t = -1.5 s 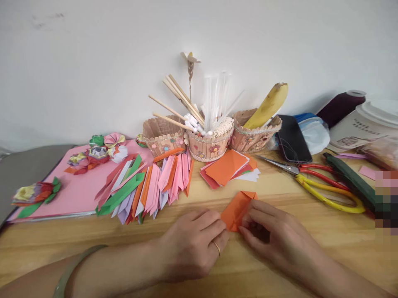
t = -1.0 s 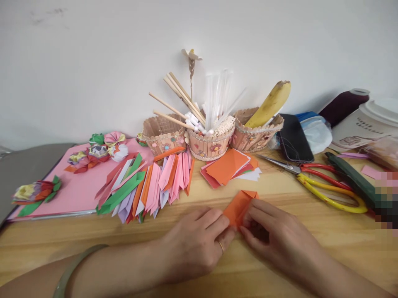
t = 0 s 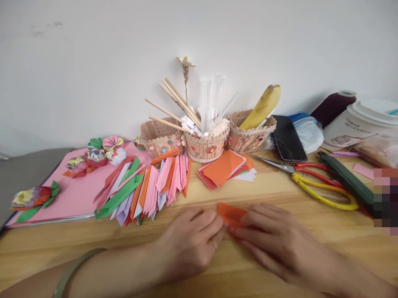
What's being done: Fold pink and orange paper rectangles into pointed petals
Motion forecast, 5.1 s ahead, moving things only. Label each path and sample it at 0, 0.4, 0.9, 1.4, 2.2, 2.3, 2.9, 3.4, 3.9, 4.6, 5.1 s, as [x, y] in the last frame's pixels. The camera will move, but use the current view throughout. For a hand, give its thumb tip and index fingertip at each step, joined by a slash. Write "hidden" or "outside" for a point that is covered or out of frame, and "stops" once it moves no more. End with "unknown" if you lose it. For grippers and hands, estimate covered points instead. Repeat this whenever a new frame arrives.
orange paper being folded into a petal: [233, 217] [246, 249] [246, 251] [245, 253] [244, 254] [244, 255] [244, 253] [222, 223] [229, 221] [227, 214] [226, 212]
left hand: [223, 233]/[223, 229] [223, 233]/[229, 227] [222, 232]/[229, 225] [223, 231]/[226, 227] [223, 233]/[230, 223] [223, 233]/[231, 222] [222, 234]/[229, 223] [205, 223]/[208, 218] [221, 228]/[216, 226] [217, 222]/[215, 227] [218, 220]/[215, 225]
right hand: [245, 237]/[232, 238] [246, 214]/[250, 224] [245, 214]/[242, 221] [245, 232]/[238, 231] [242, 233]/[241, 236] [242, 233]/[239, 234] [255, 233]/[253, 240] [249, 227]/[242, 225] [251, 221]/[246, 226] [248, 218]/[247, 227] [247, 214]/[250, 225]

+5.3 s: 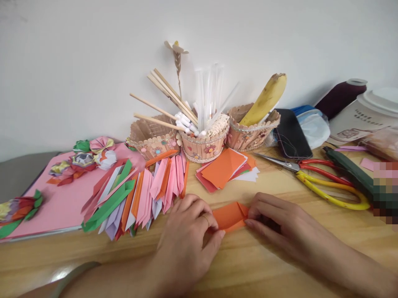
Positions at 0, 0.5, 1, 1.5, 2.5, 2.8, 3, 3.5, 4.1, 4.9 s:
orange paper being folded into a petal: [228, 217] [228, 218] [228, 217] [229, 216] [233, 222] [232, 231] [230, 232] [230, 231] [231, 223] [229, 219]
left hand: [220, 225]/[217, 233] [217, 224]/[214, 233] [214, 223]/[213, 230] [229, 229]/[233, 231] [221, 251]/[223, 240] [211, 228]/[213, 220] [228, 240]/[218, 210] [219, 225]/[227, 226] [220, 231]/[218, 229] [213, 219]/[215, 227]
right hand: [249, 217]/[253, 229] [249, 215]/[253, 227] [248, 215]/[253, 225] [256, 231]/[243, 231] [278, 235]/[256, 235] [265, 266]/[251, 276] [259, 287]/[237, 296] [250, 230]/[232, 217] [255, 225]/[245, 222] [251, 230]/[248, 230]

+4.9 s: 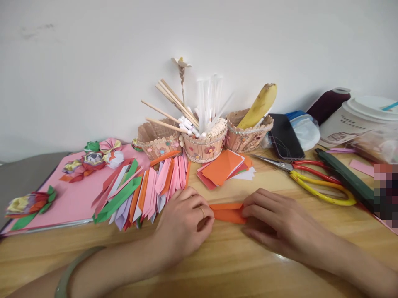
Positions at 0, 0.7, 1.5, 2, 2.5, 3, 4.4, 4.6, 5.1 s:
left hand: [213, 213]/[214, 220] [212, 211]/[210, 218] [208, 211]/[208, 216] [207, 212]/[208, 215] [217, 231]/[225, 220] [214, 239]/[224, 221] [214, 230]/[221, 221] [214, 231]/[221, 221] [218, 237]/[226, 223]
right hand: [247, 223]/[245, 223] [243, 212]/[246, 222] [243, 209]/[246, 218] [243, 209]/[245, 214] [250, 213]/[231, 202] [244, 255]/[223, 211] [263, 227]/[244, 193] [250, 233]/[229, 200] [254, 271]/[225, 208]

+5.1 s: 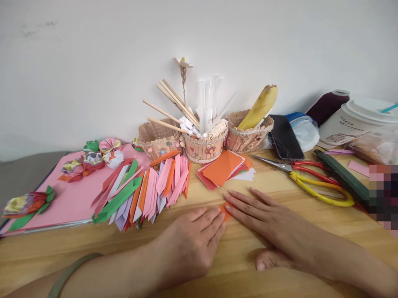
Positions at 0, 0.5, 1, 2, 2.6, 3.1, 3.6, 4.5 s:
orange paper being folded into a petal: [225, 213] [221, 218] [226, 218] [223, 215] [225, 215] [223, 216] [226, 215] [194, 177]
left hand: [219, 237]/[227, 223] [220, 235]/[224, 225] [217, 218]/[215, 225] [208, 210]/[209, 211] [195, 210]/[205, 216] [185, 222]/[203, 214] [220, 223]/[221, 217] [186, 200]/[182, 181]
right hand: [255, 271]/[226, 208] [239, 240]/[223, 216] [241, 223]/[235, 226] [236, 208]/[239, 215] [243, 206]/[244, 213] [243, 209]/[240, 213] [230, 224]/[229, 219] [250, 207]/[247, 211]

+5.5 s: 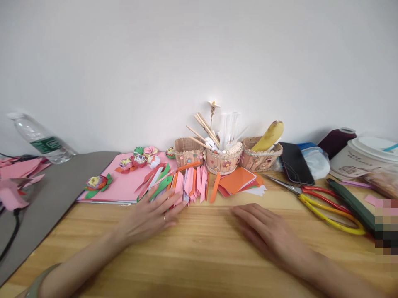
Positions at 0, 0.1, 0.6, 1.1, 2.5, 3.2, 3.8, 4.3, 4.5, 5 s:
orange paper being folded into a petal: [215, 188] [215, 188] [215, 188] [215, 188] [212, 195] [210, 179] [208, 189] stops
orange paper rectangle: [237, 181] [237, 181] [237, 181] [237, 181] [235, 185] [236, 213] [232, 221] [236, 219] stops
folded orange paper petal: [189, 166] [189, 166] [189, 166] [191, 163] [190, 177] stops
left hand: [177, 217]/[185, 205] [175, 208]/[185, 198] [166, 201]/[171, 181] [154, 178]/[154, 168] [199, 198]/[210, 204] [217, 193]/[212, 186] [221, 229]/[221, 236] [217, 223]/[222, 221] [218, 223]/[223, 227] [217, 217]/[225, 222]
right hand: [244, 226]/[231, 213] [231, 228]/[218, 212] [208, 189]/[204, 187] [193, 172]/[193, 164] [244, 193]/[235, 191] [248, 220]/[239, 216] [246, 230]/[239, 233] [248, 216]/[248, 215] [249, 215]/[251, 215] [249, 214]/[254, 220]

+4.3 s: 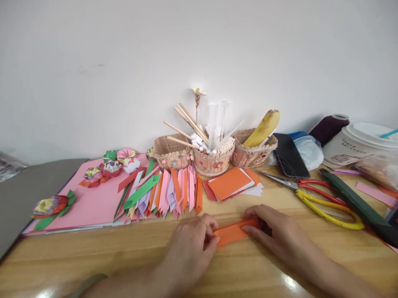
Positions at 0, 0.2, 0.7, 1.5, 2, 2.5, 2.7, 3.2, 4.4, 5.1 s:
orange paper rectangle: [233, 233] [234, 232] [232, 232] [241, 229] [243, 226] [246, 225] [243, 227] [231, 234] [238, 261] [241, 240]
left hand: [210, 236]/[216, 233] [212, 236]/[218, 241] [211, 230]/[220, 235] [223, 246]/[236, 236] [223, 248]/[234, 237] [227, 256]/[233, 239] [219, 260]/[228, 242] [212, 271]/[216, 248] [236, 282]/[235, 251] [231, 253]/[238, 250]
right hand: [245, 222]/[244, 221] [246, 221]/[248, 220] [245, 219]/[251, 225] [248, 217]/[251, 213] [244, 274]/[230, 237] outside/[234, 238] outside/[236, 235] outside/[243, 235] [277, 288]/[260, 282] [264, 274]/[244, 269]

